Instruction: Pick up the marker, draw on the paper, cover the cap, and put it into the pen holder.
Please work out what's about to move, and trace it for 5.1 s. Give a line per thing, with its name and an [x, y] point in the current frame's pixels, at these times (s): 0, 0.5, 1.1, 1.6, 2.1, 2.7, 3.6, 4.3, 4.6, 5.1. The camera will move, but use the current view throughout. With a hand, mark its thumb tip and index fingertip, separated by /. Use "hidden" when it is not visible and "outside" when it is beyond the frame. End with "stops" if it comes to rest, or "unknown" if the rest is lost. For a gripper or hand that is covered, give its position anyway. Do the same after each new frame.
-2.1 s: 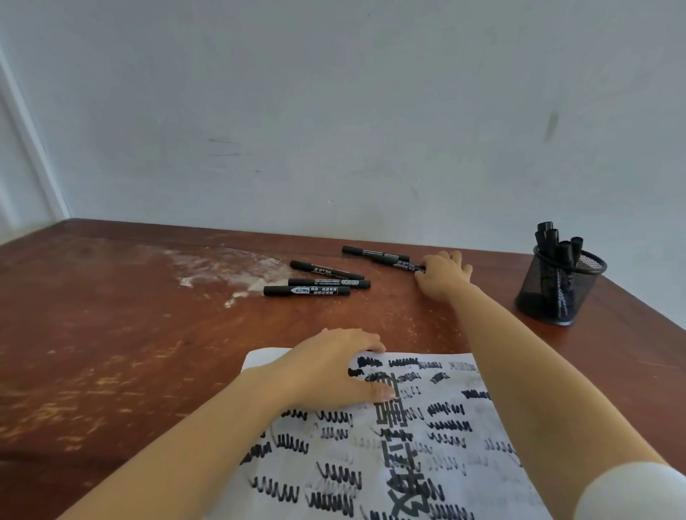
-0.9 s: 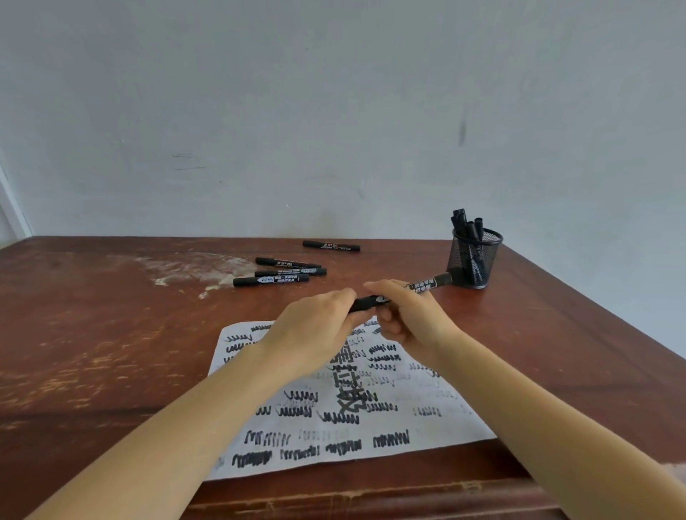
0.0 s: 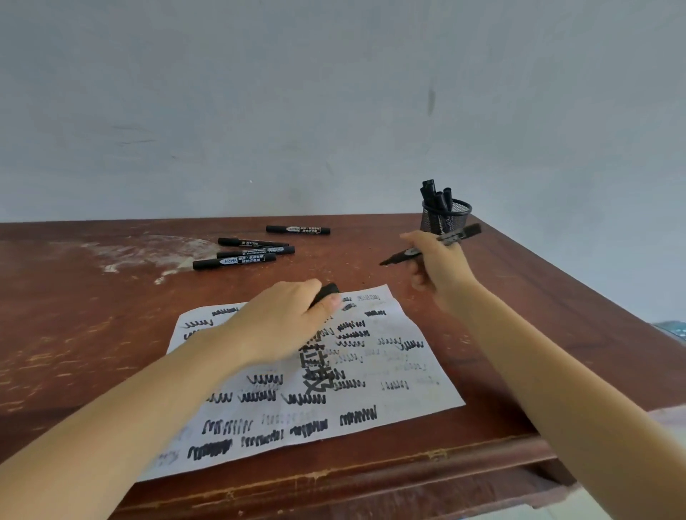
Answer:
black marker: [431, 246] [396, 269] [397, 271] [404, 267] [415, 264] [422, 246] [385, 265] [372, 256] [359, 264] [477, 154]
left hand: [346, 298]/[316, 319] [375, 315]/[343, 309] [376, 315]/[340, 308] [375, 315]/[342, 310] [374, 314]/[341, 311] [355, 288]/[339, 312] [357, 281]/[355, 294] [346, 254]/[341, 277] [351, 244]/[346, 264] [333, 278]/[331, 275]
right hand: [403, 240]/[412, 251] [367, 269]/[379, 279] [373, 272]/[384, 282] [384, 270]/[392, 278] [398, 269]/[403, 275] [401, 240]/[395, 248] [376, 261]/[377, 266] [383, 251]/[376, 252] [365, 275]/[364, 273] [472, 158]/[474, 153]

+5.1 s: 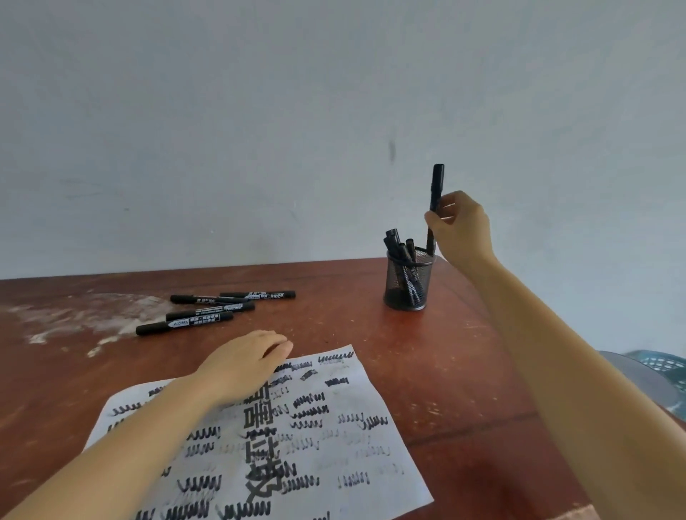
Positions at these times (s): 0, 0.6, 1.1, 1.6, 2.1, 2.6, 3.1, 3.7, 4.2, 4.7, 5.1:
black marker: [435, 208] [419, 261] hidden hidden hidden hidden hidden hidden hidden hidden hidden
black marker: [258, 295] [258, 295] [258, 295] [258, 295] [290, 263] [301, 331] [365, 306] [365, 334] [355, 337] [362, 333] [366, 333]
left hand: [292, 342]/[292, 335] [294, 353]/[292, 328] [294, 355]/[290, 329] [291, 355]/[286, 330] [287, 350]/[282, 327] [277, 346]/[262, 338] [315, 333]/[294, 389] [340, 394]/[306, 390] [338, 396]/[302, 389] stops
right hand: [431, 213]/[432, 206] [422, 255]/[421, 253] [368, 230]/[358, 226] [281, 293]/[283, 288] [316, 270]/[317, 277] [334, 311]/[331, 319] [339, 304]/[366, 319] [336, 340]/[348, 349] [331, 344]/[345, 350] [339, 338]/[352, 346] [346, 334]/[361, 345]

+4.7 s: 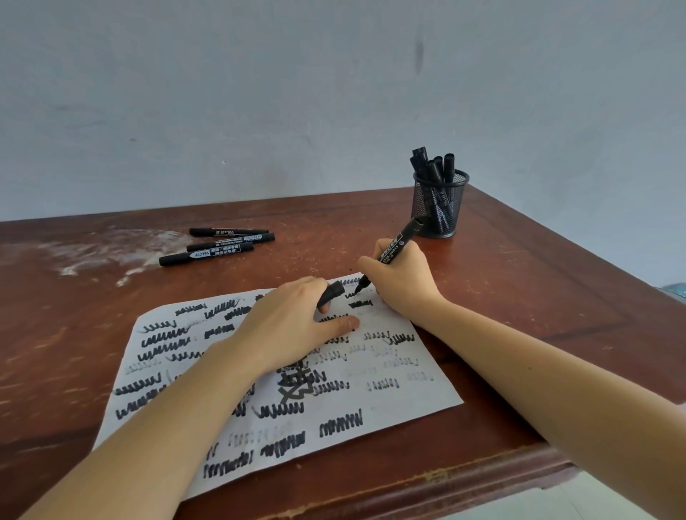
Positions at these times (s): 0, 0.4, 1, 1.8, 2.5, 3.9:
black marker: [389, 254] [393, 254] [403, 249] [390, 234] [369, 251] [506, 106]
left hand: [366, 315]/[327, 311] [365, 315]/[326, 311] [361, 305]/[326, 315] [342, 285]/[333, 288] [333, 261]/[335, 279] [329, 278]/[313, 264]
right hand: [364, 263]/[378, 270] [371, 259]/[388, 268] [383, 256]/[400, 264] [372, 223]/[374, 251] [359, 244]/[356, 255] [493, 122]/[493, 111]

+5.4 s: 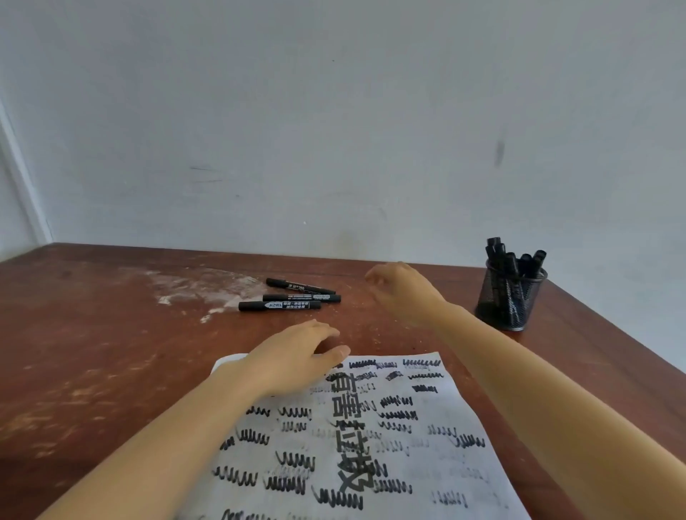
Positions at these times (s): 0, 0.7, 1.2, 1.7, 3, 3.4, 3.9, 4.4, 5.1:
black marker: [280, 306] [282, 307] [363, 319] [479, 357] [467, 374] [473, 372] [483, 370] [491, 365] [497, 349]
left hand: [351, 347]/[344, 326] [321, 357]/[324, 335] [338, 323]/[341, 294] [449, 370]/[432, 367] [423, 414]/[397, 404] [421, 414]/[401, 396] [419, 412]/[403, 393] [419, 411]/[406, 386] [405, 377]/[402, 384]
right hand: [373, 281]/[365, 277] [306, 312]/[311, 307] [394, 318]/[395, 314] [437, 330]/[458, 355] [435, 371]/[452, 385] [442, 370]/[456, 385] [454, 367]/[466, 382] [462, 368]/[474, 384] [481, 339]/[464, 340]

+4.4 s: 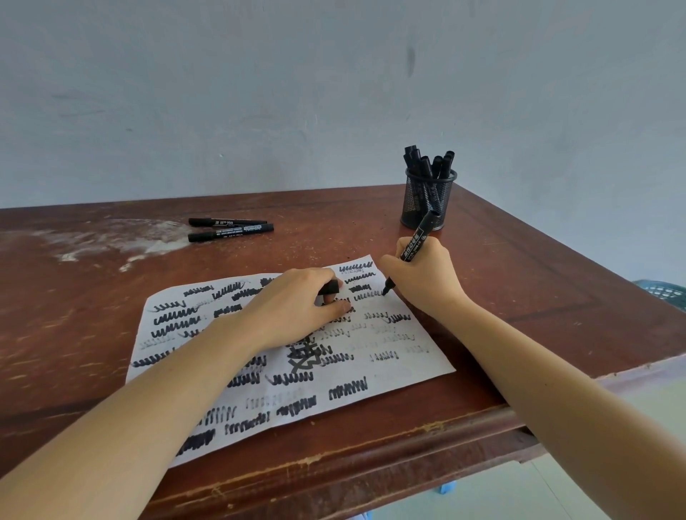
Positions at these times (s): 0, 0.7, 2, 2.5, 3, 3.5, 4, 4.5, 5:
black marker: [411, 252] [413, 236] [375, 255] [346, 257] [424, 179] [467, 132] [428, 180] stops
left hand: [355, 302]/[343, 286] [339, 276]/[339, 285] [330, 255]/[326, 282] [326, 241]/[330, 239] [324, 255]/[306, 241] [329, 265]/[304, 252] [330, 267]/[306, 252] [325, 261]/[306, 249] [259, 273]/[257, 261]
right hand: [389, 261]/[399, 272] [401, 230]/[387, 234] [377, 258]/[379, 249] [362, 272]/[358, 255] [417, 177]/[418, 172] [471, 134]/[478, 80] [465, 154]/[447, 144] [391, 143]/[388, 134] [246, 223]/[239, 217]

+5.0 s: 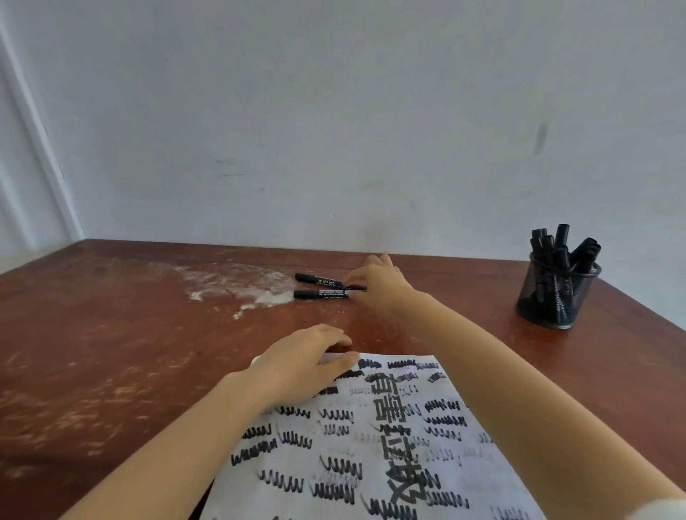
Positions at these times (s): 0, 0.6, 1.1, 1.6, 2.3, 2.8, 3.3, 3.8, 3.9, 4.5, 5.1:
black marker: [336, 294] [354, 290] [432, 335] [514, 352] [553, 375] [580, 347] [548, 387] [544, 389] [544, 390] [554, 385] [566, 377]
left hand: [361, 353]/[357, 334] [357, 353]/[357, 332] [408, 335]/[403, 311] [481, 367]/[447, 361] [527, 383]/[505, 431] [471, 382]/[441, 414] [469, 413]/[443, 405] [465, 409]/[444, 416] stops
right hand: [349, 289]/[342, 280] [359, 292]/[364, 297] [452, 338]/[449, 334] [468, 331]/[492, 352] [501, 349]/[553, 365] [539, 325]/[548, 344] [488, 381]/[513, 399] [492, 388]/[515, 408] [495, 388]/[512, 407] [506, 383]/[523, 404] [521, 377]/[538, 401]

